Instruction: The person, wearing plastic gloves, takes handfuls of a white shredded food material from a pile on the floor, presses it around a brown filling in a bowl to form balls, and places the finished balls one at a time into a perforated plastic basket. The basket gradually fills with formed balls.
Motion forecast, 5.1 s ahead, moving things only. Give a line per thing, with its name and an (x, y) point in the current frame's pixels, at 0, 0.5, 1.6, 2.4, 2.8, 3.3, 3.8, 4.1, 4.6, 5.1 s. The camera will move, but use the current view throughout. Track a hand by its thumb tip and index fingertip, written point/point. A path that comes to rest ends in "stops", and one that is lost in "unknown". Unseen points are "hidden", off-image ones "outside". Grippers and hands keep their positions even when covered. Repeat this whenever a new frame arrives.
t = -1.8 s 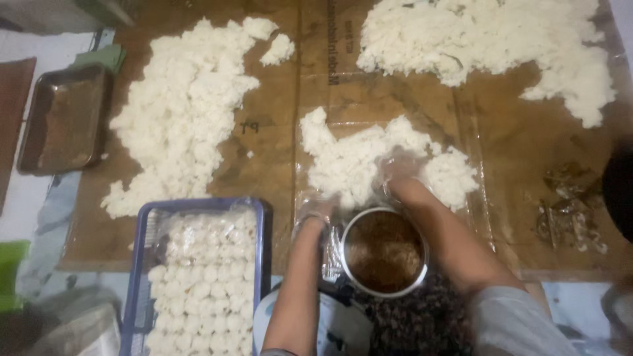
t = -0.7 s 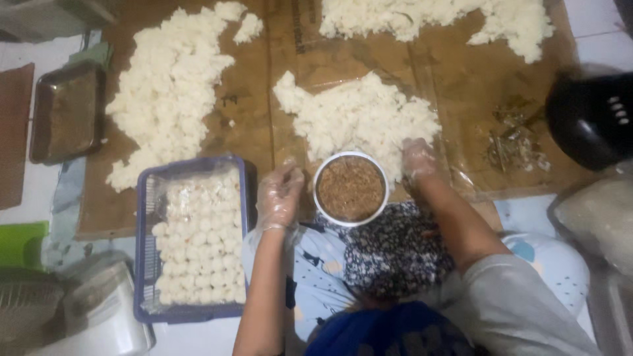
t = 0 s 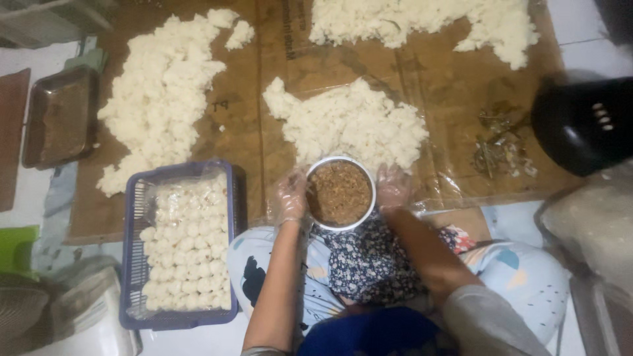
left hand: (304, 172)/(305, 172) (319, 195)/(308, 197) (299, 192)/(297, 182) (314, 185)/(310, 187) (314, 183)/(306, 187) (308, 176)/(303, 181) (306, 178)/(303, 182) (302, 174)/(299, 182) (302, 176)/(296, 184) (307, 175)/(299, 176)
right hand: (383, 182)/(385, 157) (403, 183)/(405, 182) (370, 175)/(368, 165) (376, 135)/(388, 119) (344, 167)/(349, 168) (439, 153)/(443, 154) (399, 186)/(404, 181) (417, 168)/(415, 165) (417, 176)/(418, 169) (406, 182)/(405, 169)

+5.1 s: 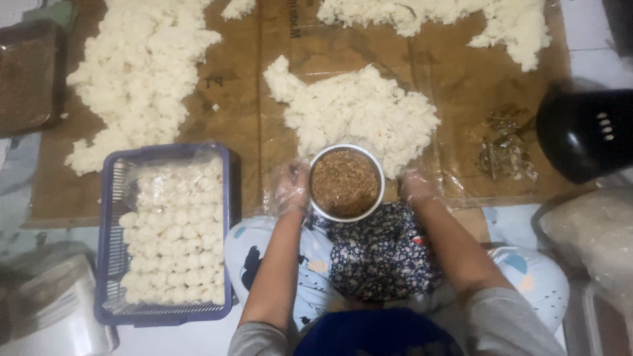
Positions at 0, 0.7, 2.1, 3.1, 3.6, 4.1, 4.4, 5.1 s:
white stuffed rice ball: (415, 183) (330, 184) (329, 173) (337, 173) (338, 171) (337, 176) (345, 182) (200, 197)
left hand: (306, 166)/(296, 165) (318, 162)/(333, 165) (329, 171)/(329, 158) (325, 158)/(339, 169) (327, 151)/(339, 156) (324, 155)/(344, 168) (338, 162)/(345, 169) (212, 190)/(211, 186)
right hand: (405, 177)/(404, 164) (329, 176)/(327, 172) (340, 167)/(337, 170) (339, 173)/(341, 175) (340, 174)/(331, 161) (357, 171)/(352, 160) (346, 184)/(343, 178) (405, 157)/(406, 163)

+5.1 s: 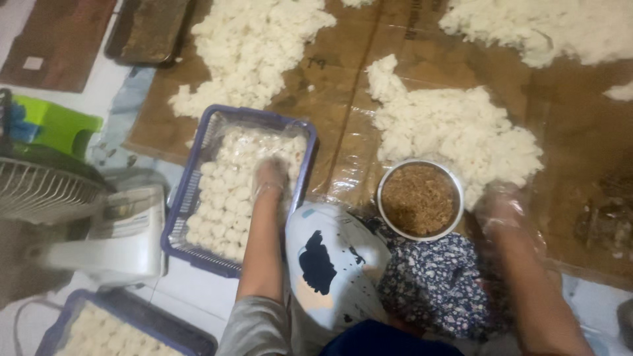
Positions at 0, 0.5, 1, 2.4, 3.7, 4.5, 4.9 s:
white stuffed rice ball: hidden (505, 206) (496, 206) (399, 185) (400, 187) (417, 194) (413, 190)
left hand: (284, 165)/(283, 161) (314, 148)/(304, 141) (412, 176)/(408, 168) (395, 185)/(395, 185) (392, 178)/(399, 170) (402, 166)/(421, 180) (407, 169)/(418, 186)
right hand: (491, 192)/(489, 198) (494, 200)/(502, 190) (487, 208)/(486, 207) (396, 219)/(418, 185) (416, 215)/(418, 214) (424, 194)/(419, 182) (415, 191)/(409, 176)

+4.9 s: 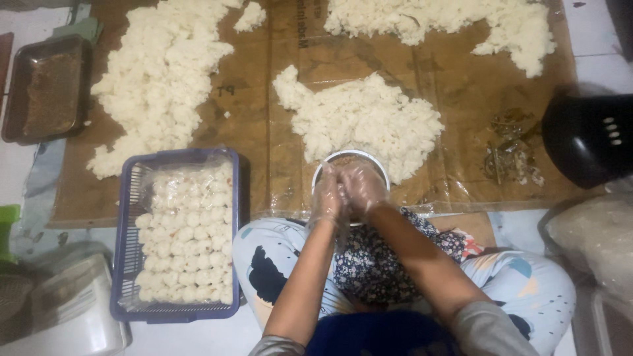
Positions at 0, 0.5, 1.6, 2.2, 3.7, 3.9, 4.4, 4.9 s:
white stuffed rice ball: (341, 181) (347, 178) (299, 179) (209, 202) hidden hidden hidden hidden
white stuffed rice ball: hidden hidden hidden (420, 170) (323, 179) (331, 181) (342, 182) (339, 180)
left hand: (328, 165)/(345, 176) (339, 157)/(345, 169) (304, 163)/(309, 165) (226, 194)/(220, 197) (322, 174)/(323, 173) (325, 167)/(329, 163) (340, 169)/(340, 161) (328, 169)/(336, 173)
right hand: (343, 181)/(334, 170) (348, 178)/(339, 162) (392, 154)/(394, 150) (411, 164)/(409, 161) (337, 188)/(345, 188) (343, 178)/(340, 179) (345, 172)/(340, 170) (348, 177)/(343, 169)

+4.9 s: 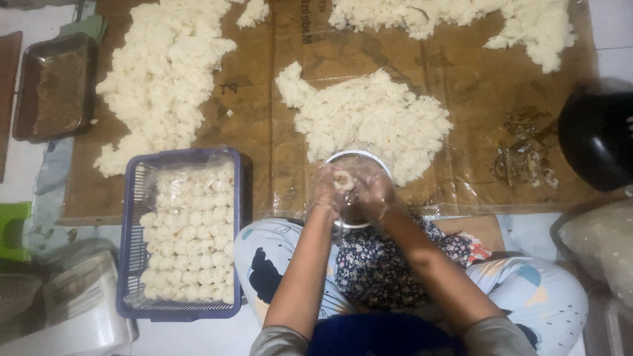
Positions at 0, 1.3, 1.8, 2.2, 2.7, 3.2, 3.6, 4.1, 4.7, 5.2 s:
white stuffed rice ball: (343, 180) (352, 178) (352, 178) (306, 176) (206, 203) hidden hidden hidden hidden hidden
white stuffed rice ball: hidden hidden hidden hidden hidden (443, 166) (423, 173) (396, 178) (328, 179) (335, 181)
left hand: (333, 168)/(340, 171) (352, 163)/(353, 176) (339, 158)/(355, 174) (311, 172)/(307, 163) (220, 197)/(215, 200) (279, 166)/(275, 161) (325, 168)/(323, 165) (331, 165)/(342, 165) (328, 171)/(330, 167) (332, 175)/(334, 172)
right hand: (351, 177)/(347, 169) (351, 184)/(345, 170) (363, 174)/(354, 161) (359, 184)/(353, 182) (429, 157)/(435, 145) (429, 162)/(430, 159) (417, 168)/(418, 165) (385, 178)/(385, 174) (339, 199)/(348, 193) (351, 179)/(351, 182)

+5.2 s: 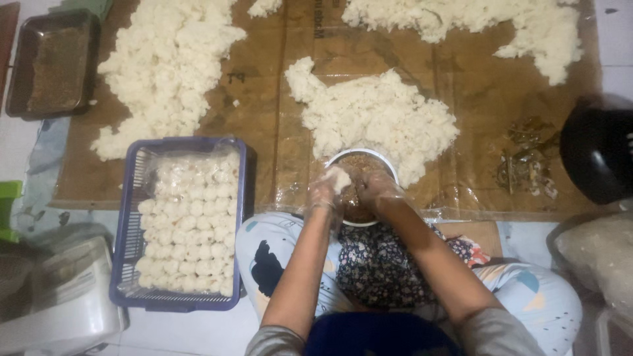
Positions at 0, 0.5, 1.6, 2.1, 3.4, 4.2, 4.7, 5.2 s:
white stuffed rice ball: (338, 179) (347, 186) (352, 169) (351, 164) (290, 169) hidden hidden hidden
white stuffed rice ball: hidden hidden hidden hidden hidden (421, 171) (436, 186) (339, 187)
left hand: (336, 173)/(338, 169) (344, 167)/(351, 159) (341, 144)/(358, 154) (340, 150)/(354, 156) (290, 156)/(290, 160) (234, 155)/(223, 151) (340, 163)/(339, 159) (329, 163)/(354, 166)
right hand: (357, 178)/(357, 181) (352, 173)/(347, 168) (348, 175)/(345, 153) (353, 165)/(354, 148) (377, 184)/(369, 171) (408, 180)/(414, 166) (416, 184)/(417, 182) (337, 189)/(334, 180)

